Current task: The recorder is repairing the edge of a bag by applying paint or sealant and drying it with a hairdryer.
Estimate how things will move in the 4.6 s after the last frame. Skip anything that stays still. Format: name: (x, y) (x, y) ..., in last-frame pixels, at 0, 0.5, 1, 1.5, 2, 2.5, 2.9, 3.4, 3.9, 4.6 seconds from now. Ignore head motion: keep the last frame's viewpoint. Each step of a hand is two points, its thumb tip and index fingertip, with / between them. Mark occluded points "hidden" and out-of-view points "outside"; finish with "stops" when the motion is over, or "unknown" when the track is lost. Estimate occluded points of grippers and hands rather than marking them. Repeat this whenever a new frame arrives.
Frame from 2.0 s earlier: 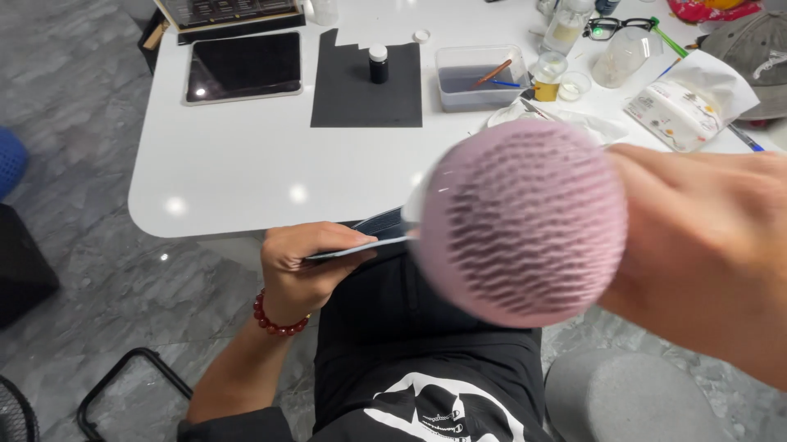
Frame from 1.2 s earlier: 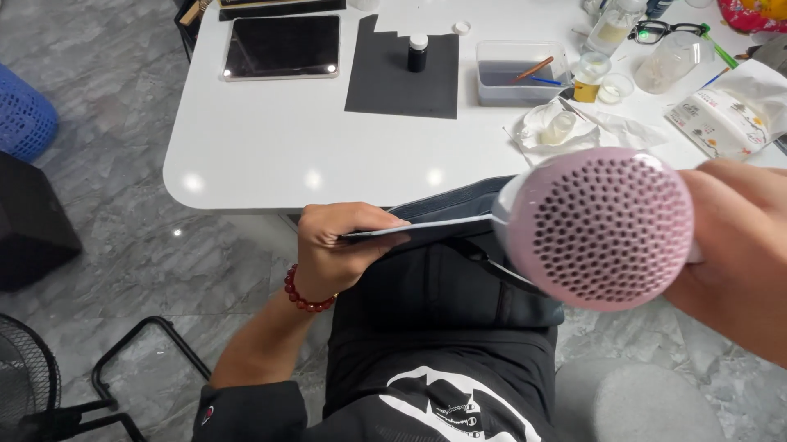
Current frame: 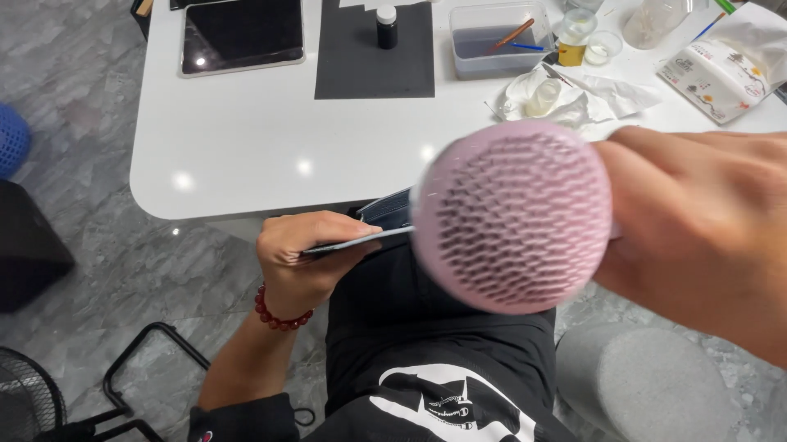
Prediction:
dark blue leather bag: (393, 264) (533, 281) (424, 266) (456, 255) (456, 245) (456, 307) (465, 286) (528, 284) (443, 253) (473, 246)
pink and white hairdryer: (512, 216) (439, 234) (514, 189) (520, 99) (510, 60) (470, 155) (302, 277) (408, 289) (583, 215) outside
left hand: (378, 240)/(369, 233) (359, 245)/(354, 243) (379, 242)/(369, 233) (378, 243)/(370, 233) (377, 245)/(367, 235) (375, 241)/(369, 234) (345, 232)/(340, 223) (368, 252)/(362, 242) (374, 245)/(367, 237) (374, 248)/(366, 237)
right hand: (541, 235)/(577, 184) (517, 237)/(526, 190) (563, 216)/(570, 157) (551, 165)/(529, 113) (571, 92)/(573, 52) (513, 189)/(531, 108) (423, 229)/(426, 185) (511, 277)/(473, 200) (609, 245)/(631, 165) (673, 199)/(725, 143)

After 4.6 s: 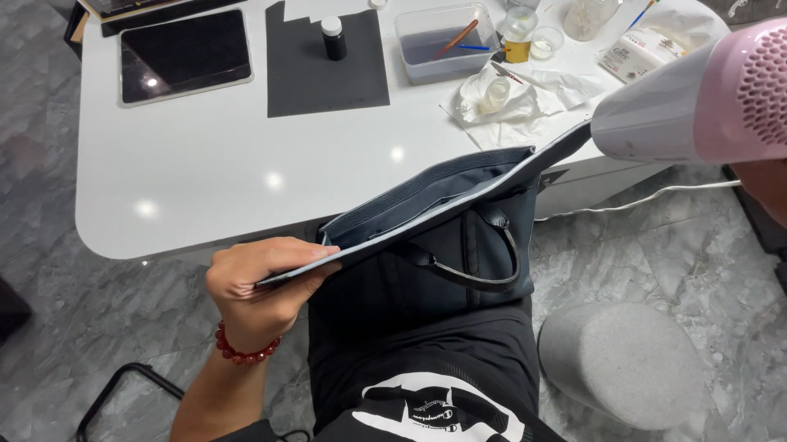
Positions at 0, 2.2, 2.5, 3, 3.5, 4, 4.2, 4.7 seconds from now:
dark blue leather bag: (430, 246) (323, 314) (340, 300) (320, 306) (427, 189) (392, 260) (421, 244) (415, 245)
pink and white hairdryer: (707, 104) (433, 253) (433, 229) (403, 255) (355, 305) (530, 213) (632, 174) (545, 215)
left hand: (334, 259)/(323, 249) (337, 274)/(342, 257) (332, 273)/(332, 256) (335, 272)/(337, 258) (335, 275)/(330, 257) (333, 267)/(328, 253) (330, 264)/(327, 252) (325, 264)/(321, 247)
right hand: (611, 180)/(649, 123) (452, 255)/(433, 191) (460, 252)/(449, 182) (460, 254)/(431, 186) (422, 277)/(399, 216) (519, 243)/(530, 164) (557, 208)/(583, 139) (571, 205)/(606, 164)

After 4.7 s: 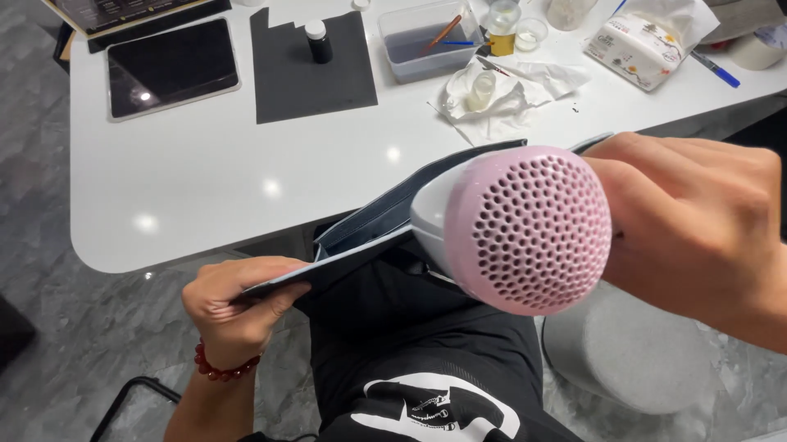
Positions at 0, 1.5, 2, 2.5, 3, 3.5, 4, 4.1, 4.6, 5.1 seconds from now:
dark blue leather bag: (393, 258) (439, 217) (436, 221) (433, 232) (429, 229) (437, 230) (442, 230) (442, 234) (431, 220) (417, 230)
pink and white hairdryer: (516, 228) hidden hidden (619, 88) (659, 88) (717, 133) (749, 189) (767, 224) (764, 231) (717, 245)
left hand: (303, 282)/(295, 267) (294, 283)/(285, 270) (293, 293)/(285, 278) (290, 305)/(282, 290) (278, 280)/(270, 271) (276, 244)/(284, 243) (318, 270)/(306, 258) (307, 280)/(309, 268) (314, 278)/(315, 266) (328, 309)/(334, 278)

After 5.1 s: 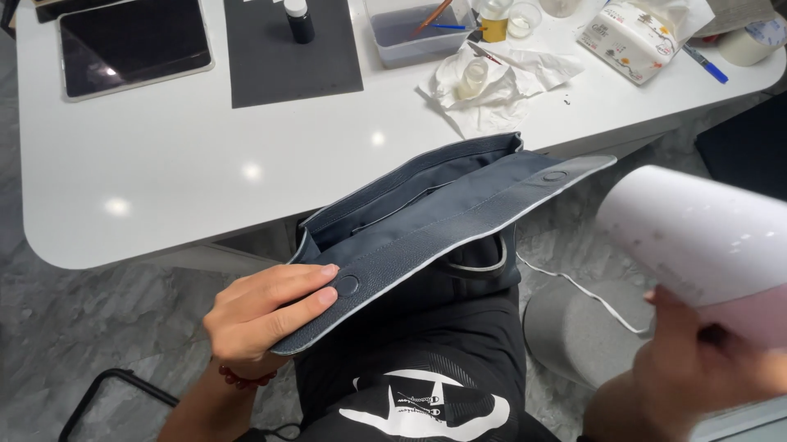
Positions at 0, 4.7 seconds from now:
left hand: (326, 316)/(332, 283) (362, 285)/(360, 267)

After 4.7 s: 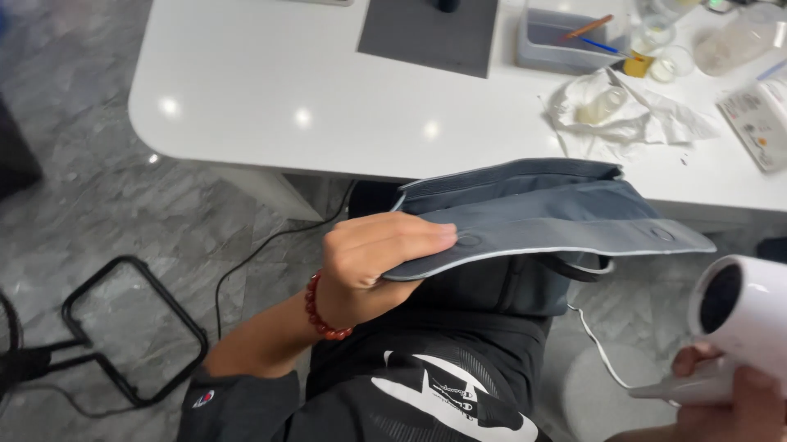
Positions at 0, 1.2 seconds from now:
dark blue leather bag: (516, 233) (590, 187)
left hand: (441, 260)/(452, 242) (437, 184)/(431, 201)

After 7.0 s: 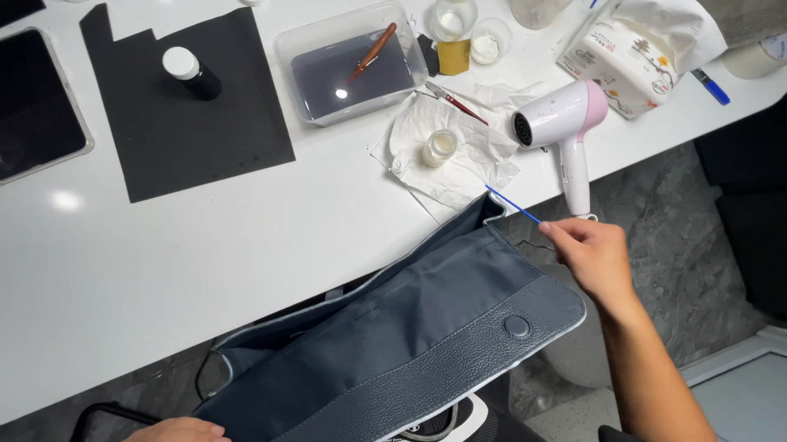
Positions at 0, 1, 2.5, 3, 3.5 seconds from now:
dark blue leather bag: (400, 338) hidden hidden (349, 379) (273, 404)
thin blue paintbrush: (523, 211) (462, 126) (539, 88) hidden hidden
right hand: (549, 224)/(549, 225) (466, 113)/(471, 119) (570, 51)/(559, 76) unknown

